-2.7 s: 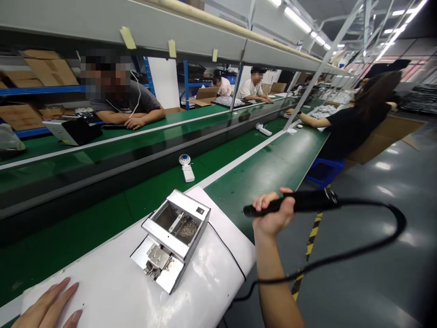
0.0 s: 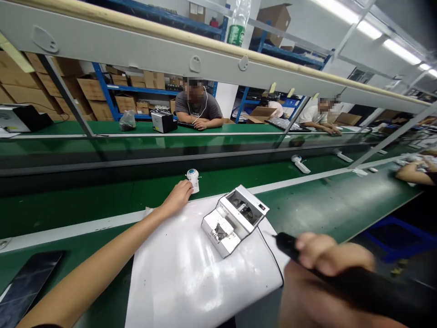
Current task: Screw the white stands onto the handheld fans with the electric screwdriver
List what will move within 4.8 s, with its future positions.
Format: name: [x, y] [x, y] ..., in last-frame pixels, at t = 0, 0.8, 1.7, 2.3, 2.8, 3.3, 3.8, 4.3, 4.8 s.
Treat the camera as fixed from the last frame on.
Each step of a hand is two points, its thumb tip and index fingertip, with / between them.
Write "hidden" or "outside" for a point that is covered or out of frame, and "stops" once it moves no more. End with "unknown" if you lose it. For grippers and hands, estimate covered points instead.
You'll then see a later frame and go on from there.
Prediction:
black electric screwdriver: [355, 284] [218, 231] [182, 223] [234, 215] [203, 226] [199, 223] [238, 217] [202, 237] [194, 234]
white handheld fan with blue center: [193, 180] [179, 245] [173, 247] [177, 244] stops
left hand: [194, 189]/[193, 194] [190, 306]/[183, 300] [187, 309]/[183, 301] [187, 309]/[179, 303] [187, 309]/[181, 302] [187, 309]/[182, 302] [187, 307]/[179, 303] [188, 308]/[182, 301] [188, 307]/[184, 300]
right hand: outside/[361, 249] [219, 241]/[206, 216] [167, 235]/[174, 221] [219, 217]/[227, 206] [198, 235]/[196, 219] [190, 233]/[191, 222] [221, 223]/[227, 206] [200, 251]/[194, 227] [185, 245]/[186, 232]

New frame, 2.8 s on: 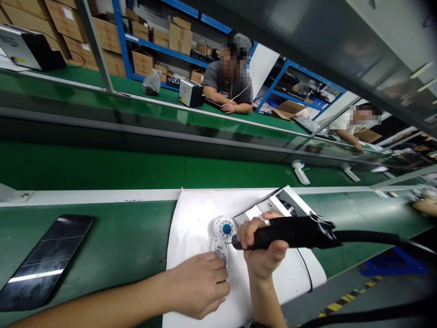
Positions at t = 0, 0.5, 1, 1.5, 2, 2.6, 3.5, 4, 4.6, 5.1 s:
black electric screwdriver: [287, 233] [270, 225] [365, 239] [296, 250] [268, 239] [371, 252] [268, 246] [257, 262] [288, 272] [290, 268]
white handheld fan with blue center: [222, 237] [222, 235] [223, 237] [221, 236] [221, 235] [222, 237] [220, 235] [219, 234] [133, 167] [13, 176]
white handheld fan with blue center: [300, 171] [300, 171] [300, 171] [300, 171] [300, 171] [300, 171] [300, 171] [300, 171] [300, 171] [252, 172]
left hand: [225, 302]/[219, 295] [226, 302]/[220, 294] [226, 301]/[218, 295] [227, 302]/[220, 293] [228, 301]/[221, 292] [226, 300]/[217, 295] [227, 301]/[220, 292] [218, 290]/[215, 279] [156, 175]/[150, 170] [232, 185]/[233, 181]
right hand: [288, 245]/[264, 219] [265, 236]/[250, 219] [341, 243]/[318, 215] [304, 269]/[271, 231] [261, 250]/[249, 231] [369, 267]/[332, 224] [260, 261]/[246, 234] [277, 298]/[259, 246] [287, 299]/[274, 249] [294, 287]/[275, 253]

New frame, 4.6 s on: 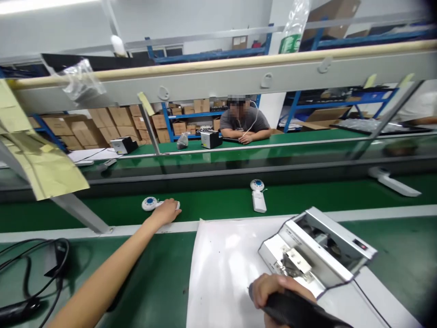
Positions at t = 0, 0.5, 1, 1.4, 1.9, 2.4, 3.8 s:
black electric screwdriver: [297, 308] [291, 298] [348, 271] [290, 270] [249, 255] [256, 252] [325, 255]
white handheld fan with blue center: [159, 204] [109, 213] [109, 213] [109, 213] [109, 213] [109, 213] hidden
white handheld fan with blue center: [258, 195] [241, 194] [229, 273] [228, 272] [225, 268] [227, 269] [228, 272]
left hand: [182, 210]/[178, 206] [251, 213]/[252, 209] outside outside outside outside outside
right hand: outside/[281, 278] [294, 320]/[278, 281] [327, 277]/[318, 244] [294, 279]/[270, 244] [243, 267]/[239, 246] [249, 266]/[241, 242] [308, 249]/[311, 237]

